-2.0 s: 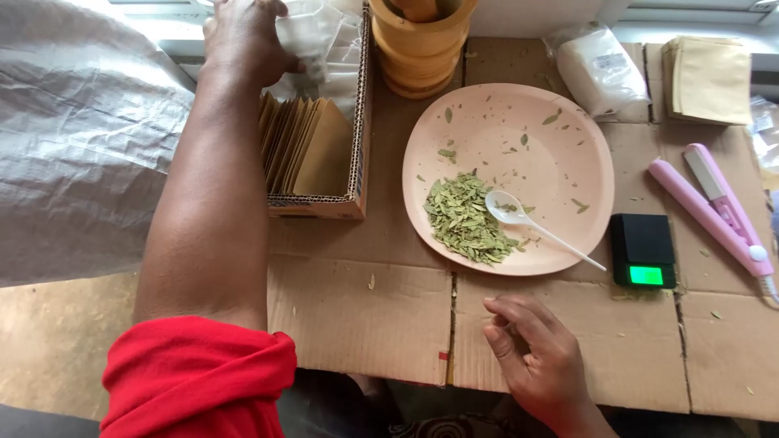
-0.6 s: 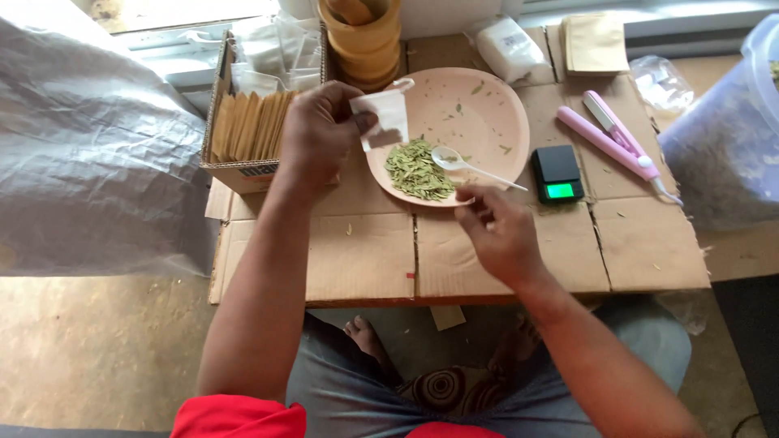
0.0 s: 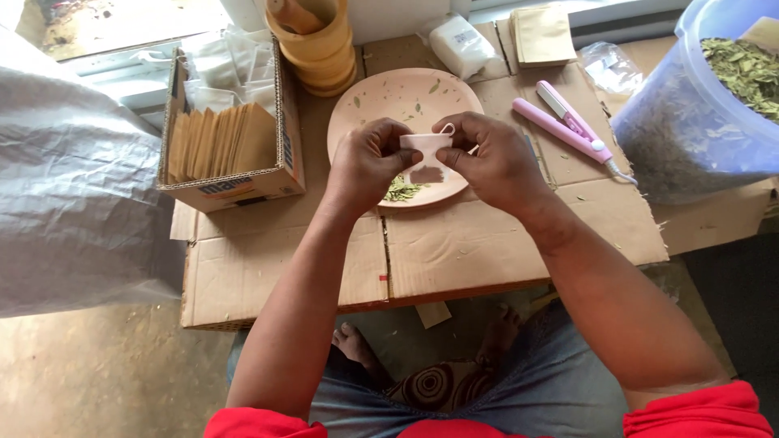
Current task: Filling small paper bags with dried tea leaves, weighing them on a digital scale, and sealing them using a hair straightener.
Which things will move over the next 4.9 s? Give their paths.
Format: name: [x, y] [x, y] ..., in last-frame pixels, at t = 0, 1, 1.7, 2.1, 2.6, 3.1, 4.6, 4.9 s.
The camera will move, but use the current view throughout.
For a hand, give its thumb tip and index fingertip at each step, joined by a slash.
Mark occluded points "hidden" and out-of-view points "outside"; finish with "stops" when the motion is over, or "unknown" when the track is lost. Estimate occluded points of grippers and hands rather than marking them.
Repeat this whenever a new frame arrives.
white filled tea bag: [426, 158] [517, 141] [516, 142] [516, 142] [516, 142] [516, 142] [442, 152] [390, 193]
left hand: [421, 157]/[416, 141] [363, 231]/[359, 216] [366, 231]/[364, 219] [373, 231]/[370, 221] [374, 233]/[372, 223] [374, 232]/[371, 223] [383, 209]/[376, 192] [394, 193]/[393, 190]
right hand: [436, 151]/[439, 133] [527, 132]/[529, 118] [522, 198]/[508, 196] [487, 219]/[485, 214] [485, 220]/[485, 214] [486, 220]/[484, 214] [456, 127]/[435, 104] [394, 168]/[375, 149]

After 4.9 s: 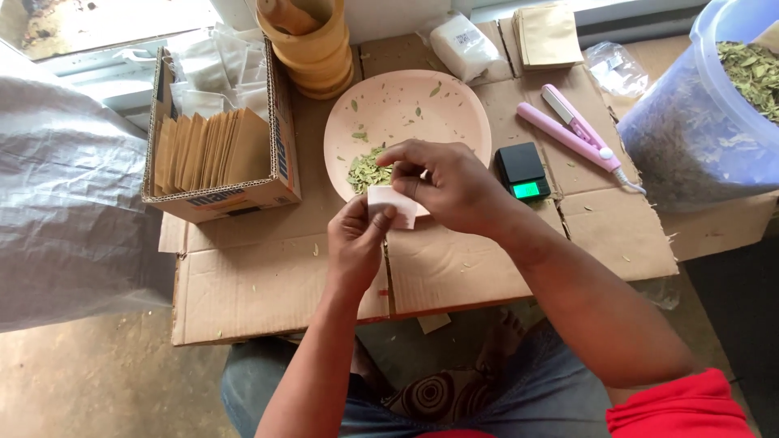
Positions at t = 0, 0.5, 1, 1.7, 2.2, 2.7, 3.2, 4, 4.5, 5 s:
white filled tea bag: [392, 207] [375, 209] [379, 213] [391, 229] stops
pink hair straightener: [571, 131] [567, 125] [575, 118] [424, 217] stops
left hand: [396, 207]/[395, 203] [371, 208]/[373, 213] [371, 209]/[377, 205] [380, 216]/[386, 219] [385, 218]/[389, 220] [384, 220]/[392, 219] [384, 219]/[390, 220] [383, 221]/[391, 219] [390, 224]/[392, 217] [385, 222]/[388, 201]
right hand: [396, 181]/[377, 162] [576, 138]/[591, 112] [579, 147]/[588, 127] [432, 235]/[434, 204] [436, 238]/[437, 210] stops

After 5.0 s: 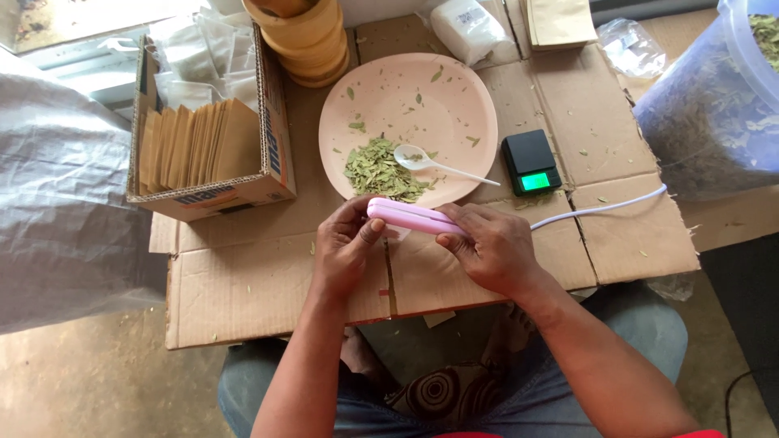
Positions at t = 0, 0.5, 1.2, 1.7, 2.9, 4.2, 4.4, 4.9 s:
white filled tea bag: [394, 231] [393, 235] [395, 240] [395, 247] [394, 248] [397, 238] hidden hidden
pink hair straightener: [427, 220] [427, 223] [430, 230] [427, 234] [426, 236] [426, 228] [426, 227] [423, 221]
left hand: [383, 220]/[386, 197] [386, 221]/[389, 199] [383, 226]/[386, 205] [384, 234]/[385, 213] [383, 236]/[383, 214] [381, 228]/[383, 210] stops

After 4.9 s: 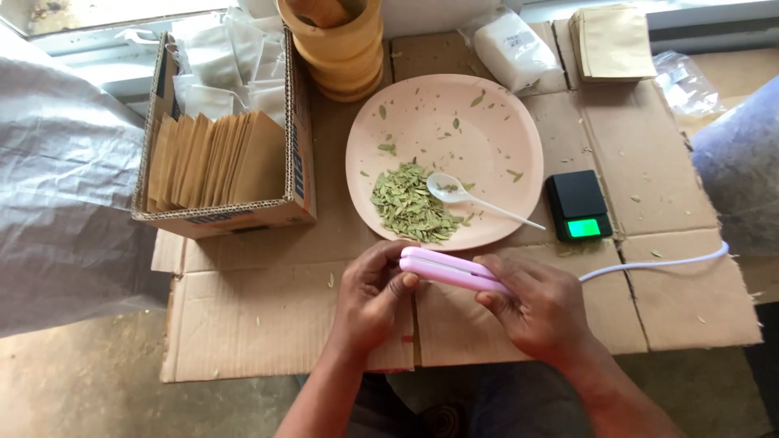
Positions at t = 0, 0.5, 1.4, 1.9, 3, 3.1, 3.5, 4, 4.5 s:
white filled tea bag: hidden hidden [424, 279] [421, 256] [417, 259] [419, 260] [420, 254] stops
pink hair straightener: [466, 274] [465, 269] [466, 274] [476, 263] [620, 155] stops
left hand: [416, 273]/[416, 247] [415, 270]/[417, 245] [412, 270]/[417, 242] [415, 266]/[412, 239] [404, 253]/[405, 247] [405, 254]/[406, 248] [404, 246]/[398, 237] [399, 249]/[397, 233] [400, 245]/[397, 229]
right hand: [479, 294]/[482, 258] [477, 292]/[481, 257] [478, 290]/[478, 259] [485, 291]/[492, 243] [494, 245]/[499, 220] [450, 264]/[446, 239] [431, 246]/[428, 227] [577, 93]/[575, 88] [612, 58]/[654, 53]

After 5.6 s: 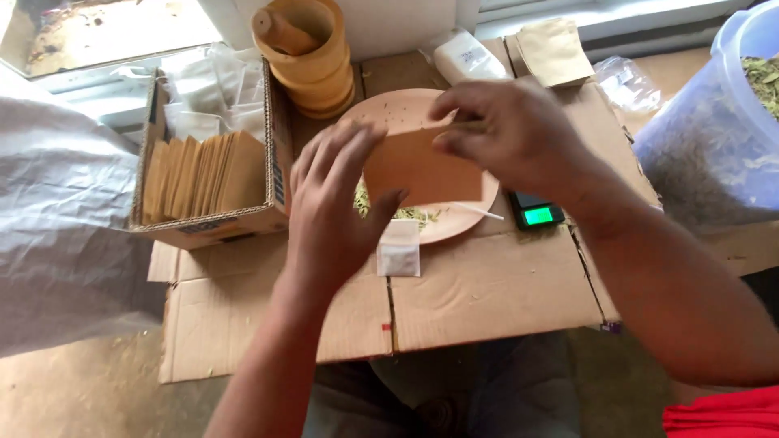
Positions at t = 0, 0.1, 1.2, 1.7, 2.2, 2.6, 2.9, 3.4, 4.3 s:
small brown paper envelope: [422, 168] [409, 186] [364, 160] [362, 162] [361, 159] [362, 155] [373, 148] [367, 146] [358, 157]
left hand: [402, 184]/[381, 133] [406, 193]/[390, 133] [391, 177]/[371, 135] [379, 172]/[373, 148] [359, 162]/[360, 154] [361, 162]/[364, 157] [384, 171]/[369, 151] [341, 161]/[331, 150] [336, 162]/[325, 131]
right hand: [431, 145]/[430, 122] [414, 160]/[408, 133] [387, 162]/[396, 155] [387, 166]/[394, 159] [385, 172]/[391, 161] [377, 183]/[386, 173] [388, 165]/[389, 166] [397, 169]/[391, 152] [382, 178]/[385, 179]

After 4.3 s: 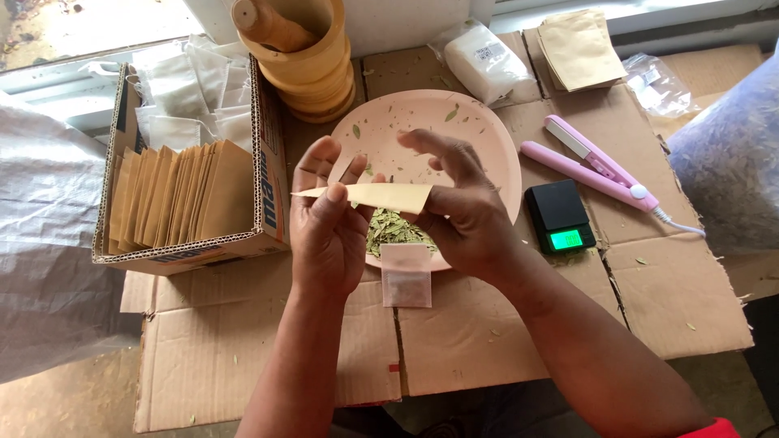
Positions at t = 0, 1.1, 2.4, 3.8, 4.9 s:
white filled tea bag: [407, 275] [407, 275] [406, 275] [425, 184] [427, 200]
small brown paper envelope: [371, 195] [380, 233] [354, 206] [367, 200] [382, 203]
left hand: [339, 187]/[324, 145] [387, 255]/[390, 178] [362, 216]/[359, 163] [371, 223]/[364, 161] [381, 224]/[378, 163]
right hand: [395, 208]/[398, 207] [412, 210]/[387, 202] [409, 259]/[395, 232] [449, 164]/[448, 154] [414, 197]/[443, 181]

